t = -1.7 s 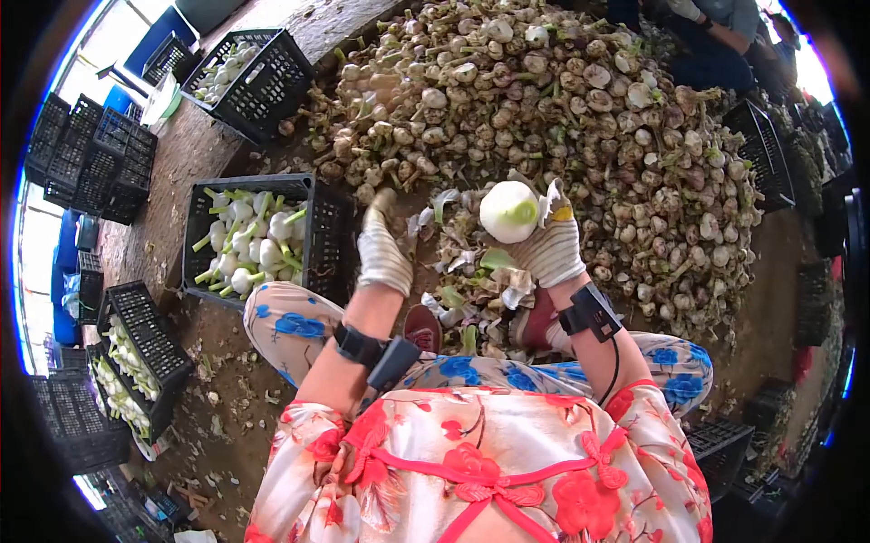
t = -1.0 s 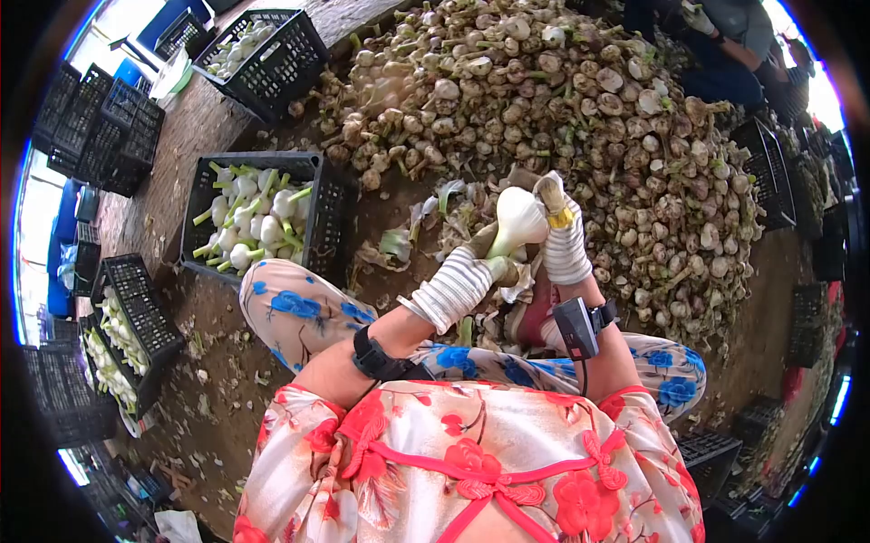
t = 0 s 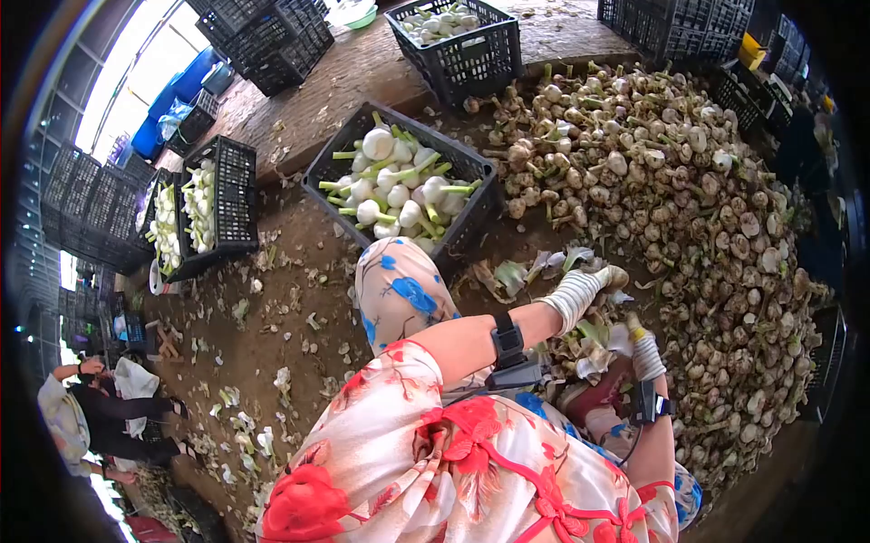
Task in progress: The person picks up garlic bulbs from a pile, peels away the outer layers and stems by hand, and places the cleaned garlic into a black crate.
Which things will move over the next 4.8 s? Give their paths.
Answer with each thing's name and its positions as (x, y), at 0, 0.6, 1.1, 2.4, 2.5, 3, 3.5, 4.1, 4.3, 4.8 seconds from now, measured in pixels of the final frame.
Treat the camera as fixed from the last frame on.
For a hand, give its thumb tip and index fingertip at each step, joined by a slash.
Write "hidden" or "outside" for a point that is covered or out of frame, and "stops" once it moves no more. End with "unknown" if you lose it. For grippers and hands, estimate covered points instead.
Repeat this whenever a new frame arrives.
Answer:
garlic bulb with stem: (515, 208) (515, 208) (515, 208) (515, 208) (515, 208) (515, 208) (517, 202) (605, 207) (624, 245) (640, 343)
left hand: (615, 271)/(621, 277) (568, 259)/(552, 247) (496, 116)/(482, 108) (380, 39)/(386, 45) (384, 70)/(393, 78) (518, 154)/(518, 135) (510, 151)/(510, 144) (571, 188)/(562, 159) (629, 260)/(623, 226) (642, 355)/(647, 323)
right hand: (627, 318)/(619, 320) (613, 314)/(609, 321) (604, 302)/(601, 302) (610, 315)/(609, 319) (612, 317)/(610, 323) (588, 262)/(593, 258) (517, 221)/(517, 205) (630, 199)/(603, 198) (657, 234)/(630, 229) (660, 332)/(649, 325)

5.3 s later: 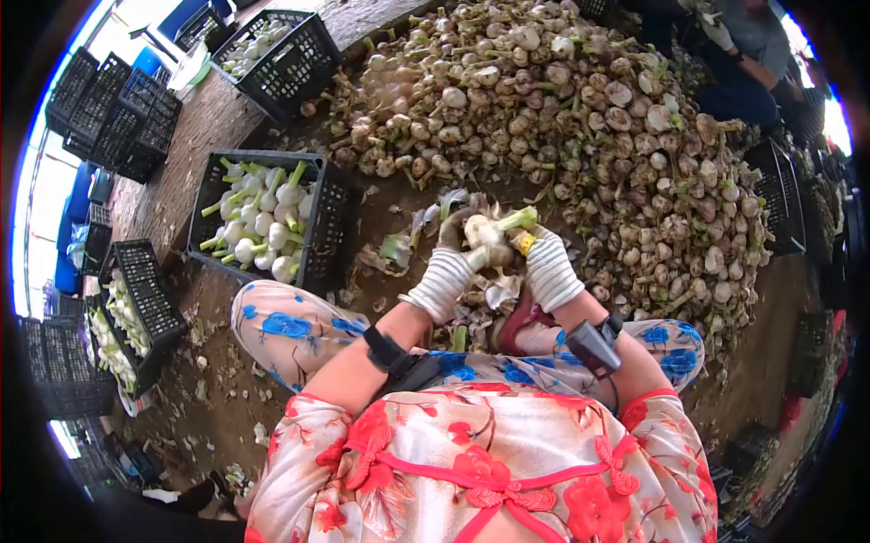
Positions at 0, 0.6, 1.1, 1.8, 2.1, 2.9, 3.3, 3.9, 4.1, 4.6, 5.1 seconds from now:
garlic bulb with stem: (483, 233) (454, 217) (469, 235) (470, 238) (464, 232) (459, 239) (454, 244) (424, 231) (395, 225) hidden hidden
left hand: (490, 239)/(480, 214) (469, 230)/(451, 197) (480, 255)/(472, 214) (474, 253)/(474, 222) (460, 229)/(466, 210) (439, 212)/(463, 214) (452, 222)/(460, 215) (397, 200)/(425, 211) (356, 201)/(381, 205) (380, 194)/(379, 188) (408, 198)/(407, 193)
right hand: (512, 229)/(505, 220) (489, 216)/(481, 210) (493, 221)/(490, 207) (496, 235)/(497, 232) (490, 232)/(486, 230) (483, 221)/(475, 228) (472, 234)/(479, 243) (465, 246)/(464, 239) (468, 252)/(471, 251) (481, 208)/(487, 201) (430, 173)/(430, 160)

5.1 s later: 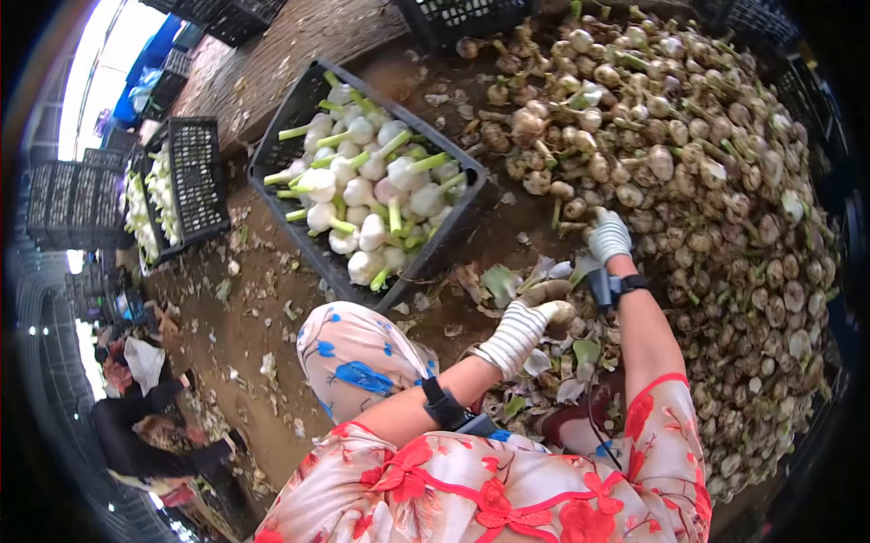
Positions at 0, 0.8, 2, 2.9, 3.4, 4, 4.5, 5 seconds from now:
garlic bulb with stem: hidden (580, 330) (585, 322) (574, 350) (579, 318) (388, 182) (321, 189) (321, 189)
left hand: (566, 306)/(564, 284) (586, 359)/(610, 349) (598, 418)/(613, 380) (583, 453)/(617, 398) (594, 406)/(608, 379) (387, 277)/(446, 259) (564, 328)/(568, 290) (576, 310)/(575, 287)
right hand: (587, 230)/(593, 212) (627, 388)/(616, 378) (623, 423)/(628, 390) (605, 438)/(611, 413) (615, 374)/(620, 359) (625, 360)/(629, 352) (701, 246)/(694, 247) (675, 258)/(672, 256)

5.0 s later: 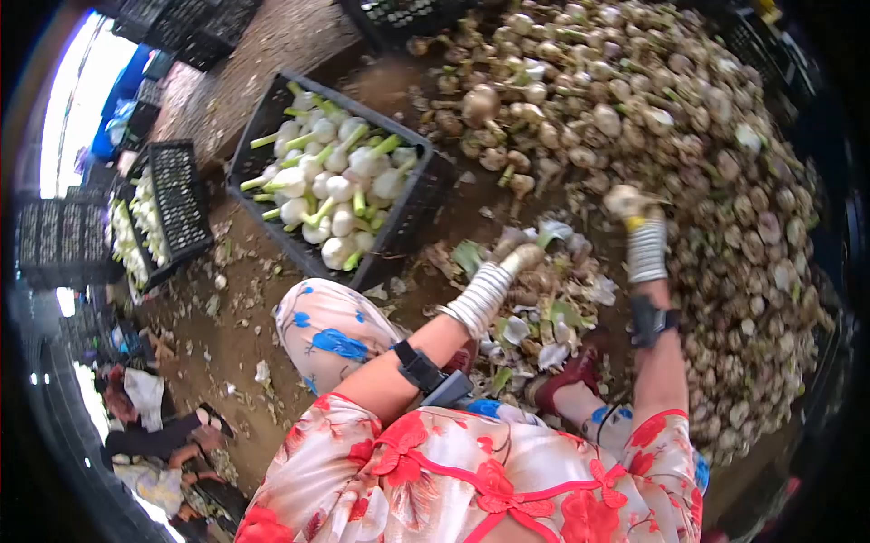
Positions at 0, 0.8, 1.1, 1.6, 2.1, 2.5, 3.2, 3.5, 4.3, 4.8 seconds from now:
garlic bulb with stem: (624, 202) (569, 337) (551, 320) (546, 322) (557, 339) (528, 300) (532, 309) (533, 301) (535, 306) (542, 315)
left hand: (532, 256)/(532, 239) (561, 329)/(589, 324) (559, 321)/(570, 302) (554, 330)/(557, 279) (556, 349)/(572, 303) (519, 279)/(533, 265) (547, 295)/(548, 282) (532, 279)/(538, 265) (547, 301)/(552, 285) (537, 285)/(551, 276)
right hand: (629, 202)/(628, 202) (598, 328)/(591, 310) (590, 322)/(588, 306) (591, 338)/(587, 315) (608, 337)/(600, 303) (571, 314)/(587, 291) (546, 319)/(564, 296) (556, 323)/(564, 310) (571, 308)/(565, 290) (575, 317)/(574, 303)

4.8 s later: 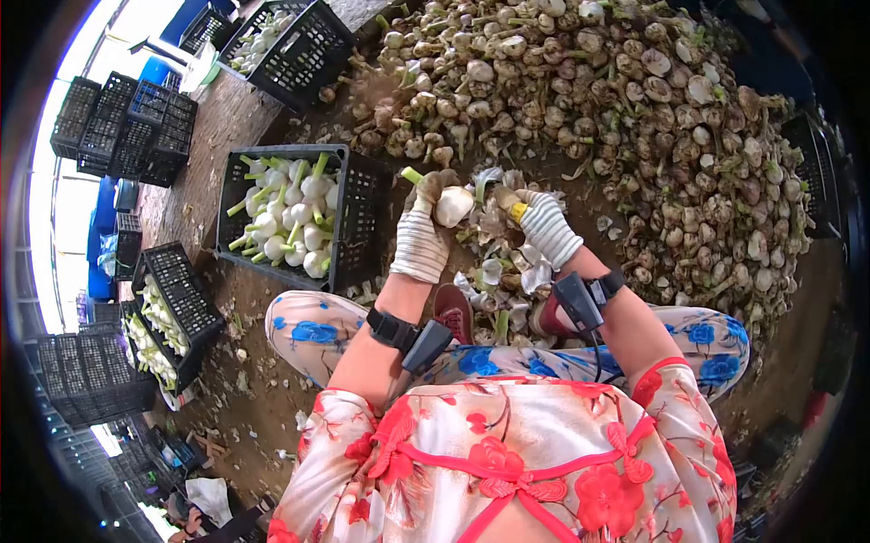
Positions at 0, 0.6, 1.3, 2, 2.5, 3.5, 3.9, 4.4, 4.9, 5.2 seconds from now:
garlic bulb with stem: (453, 205) (461, 204) (407, 196) hidden hidden hidden hidden hidden hidden hidden
garlic bulb with long stem: hidden hidden hidden hidden (485, 148) (488, 206) (482, 202) (488, 208) (475, 214) (471, 210)
left hand: (429, 179)/(445, 174) (444, 181)/(458, 176) (364, 181)/(393, 176) (456, 194)/(452, 180) (462, 152)/(466, 153) (457, 169)/(505, 200) (492, 200)/(483, 175) (469, 184)/(508, 204) (463, 200)/(482, 187) (470, 189)/(475, 180)
right hand: (500, 208)/(499, 202) (486, 202)/(482, 207) (506, 220)/(505, 216) (552, 124)/(572, 119) (491, 147)/(499, 131) (520, 192)/(509, 185) (510, 193)/(501, 189) (515, 196)/(510, 175) (524, 189)/(506, 183) (489, 199)/(486, 189)

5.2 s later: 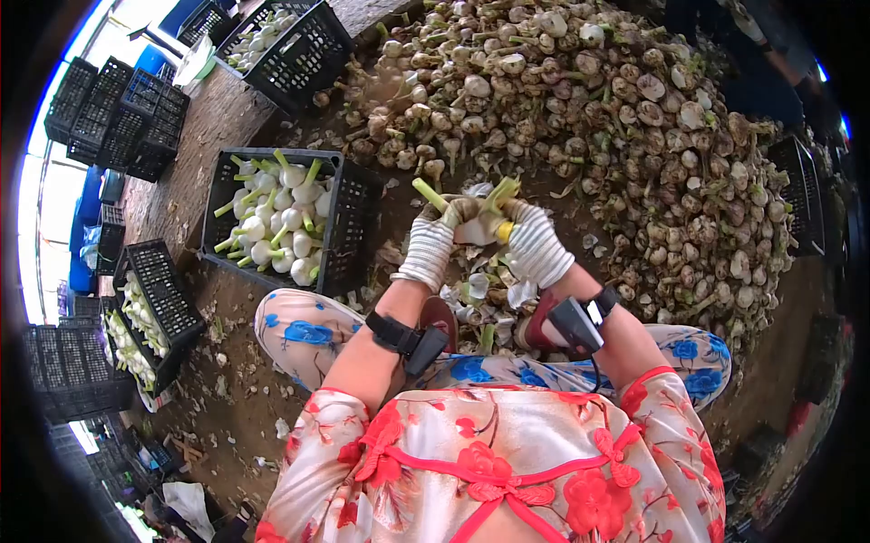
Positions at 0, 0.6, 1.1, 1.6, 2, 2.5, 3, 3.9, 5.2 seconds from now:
garlic bulb with long stem: (468, 225) (416, 193) (457, 201) (289, 192) hidden hidden hidden hidden hidden
garlic bulb with stem: hidden hidden hidden hidden hidden (459, 177) (467, 214) (461, 223) (471, 223)
left hand: (468, 205)/(472, 197) (376, 173)/(412, 170) (419, 182)/(450, 184) (288, 193)/(319, 182) (432, 201)/(428, 192) (484, 197)/(456, 162) (482, 228)/(467, 201) (463, 217)/(465, 199) (459, 210)/(467, 199)
right hand: (486, 216)/(483, 205) (579, 199)/(560, 194) (494, 183)/(489, 177) (540, 207)/(544, 206) (572, 164)/(584, 163) (497, 157)/(493, 149) (492, 201)/(483, 194) (498, 205)/(489, 201) (491, 231)/(498, 218)

